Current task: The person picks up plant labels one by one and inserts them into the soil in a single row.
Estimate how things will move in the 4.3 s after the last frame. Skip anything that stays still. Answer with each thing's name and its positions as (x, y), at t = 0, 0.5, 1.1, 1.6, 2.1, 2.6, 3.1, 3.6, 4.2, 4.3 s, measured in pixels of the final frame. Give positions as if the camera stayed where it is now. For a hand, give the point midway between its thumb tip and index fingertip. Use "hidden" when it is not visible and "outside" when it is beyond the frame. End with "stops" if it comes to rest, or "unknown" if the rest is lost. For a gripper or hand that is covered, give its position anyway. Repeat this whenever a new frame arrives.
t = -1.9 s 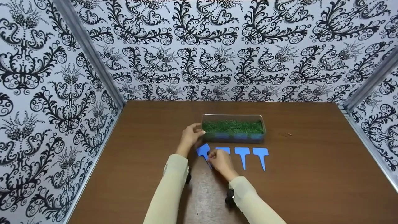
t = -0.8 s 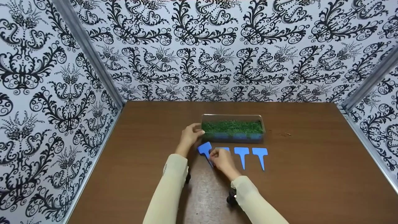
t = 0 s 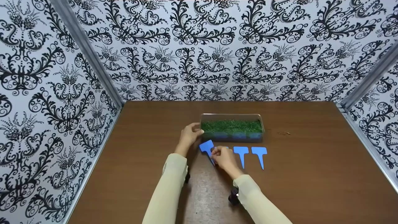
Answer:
blue T-shaped plant label: (208, 148) (208, 147) (210, 147) (211, 145) (210, 144) (211, 143) stops
right hand: (213, 157) (214, 157) (215, 156) (216, 155) (216, 153) (216, 152) stops

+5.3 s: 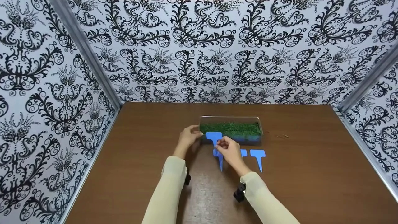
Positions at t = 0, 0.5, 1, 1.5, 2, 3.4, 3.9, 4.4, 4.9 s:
blue T-shaped plant label: (215, 138) (216, 135) (217, 130) (217, 129) (219, 127) (218, 124) (216, 122) stops
right hand: (218, 147) (219, 143) (220, 139) (219, 136) (220, 134) (219, 129) (217, 127) stops

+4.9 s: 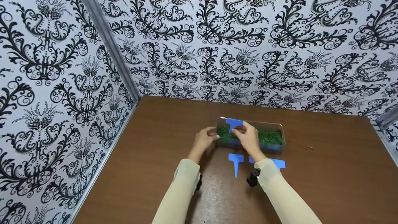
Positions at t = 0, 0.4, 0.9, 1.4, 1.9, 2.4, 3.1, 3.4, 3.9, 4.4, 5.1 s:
blue T-shaped plant label: (233, 124) (231, 124) (228, 124) (226, 125) stops

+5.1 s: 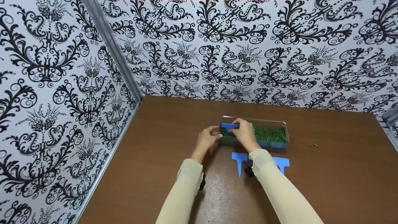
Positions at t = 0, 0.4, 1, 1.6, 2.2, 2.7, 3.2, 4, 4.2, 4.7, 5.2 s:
right hand: (232, 129) (234, 128) (237, 129) (240, 130) (243, 129) (244, 131) (245, 131) (246, 133) (245, 134) (246, 137) (248, 138)

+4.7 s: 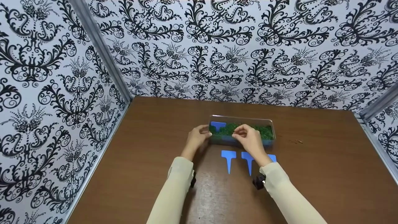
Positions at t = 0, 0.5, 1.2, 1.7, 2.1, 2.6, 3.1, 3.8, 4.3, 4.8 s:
right hand: (235, 134) (237, 136) (237, 141) (236, 143) (236, 145) (235, 147) (234, 150) (233, 153) stops

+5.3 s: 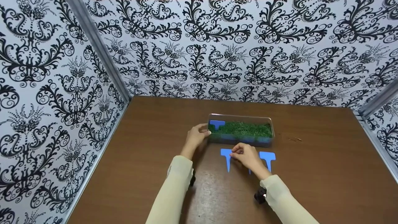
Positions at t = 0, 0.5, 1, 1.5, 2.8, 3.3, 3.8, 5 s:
right hand: (233, 154) (233, 155) (233, 157) (233, 158) (231, 162) stops

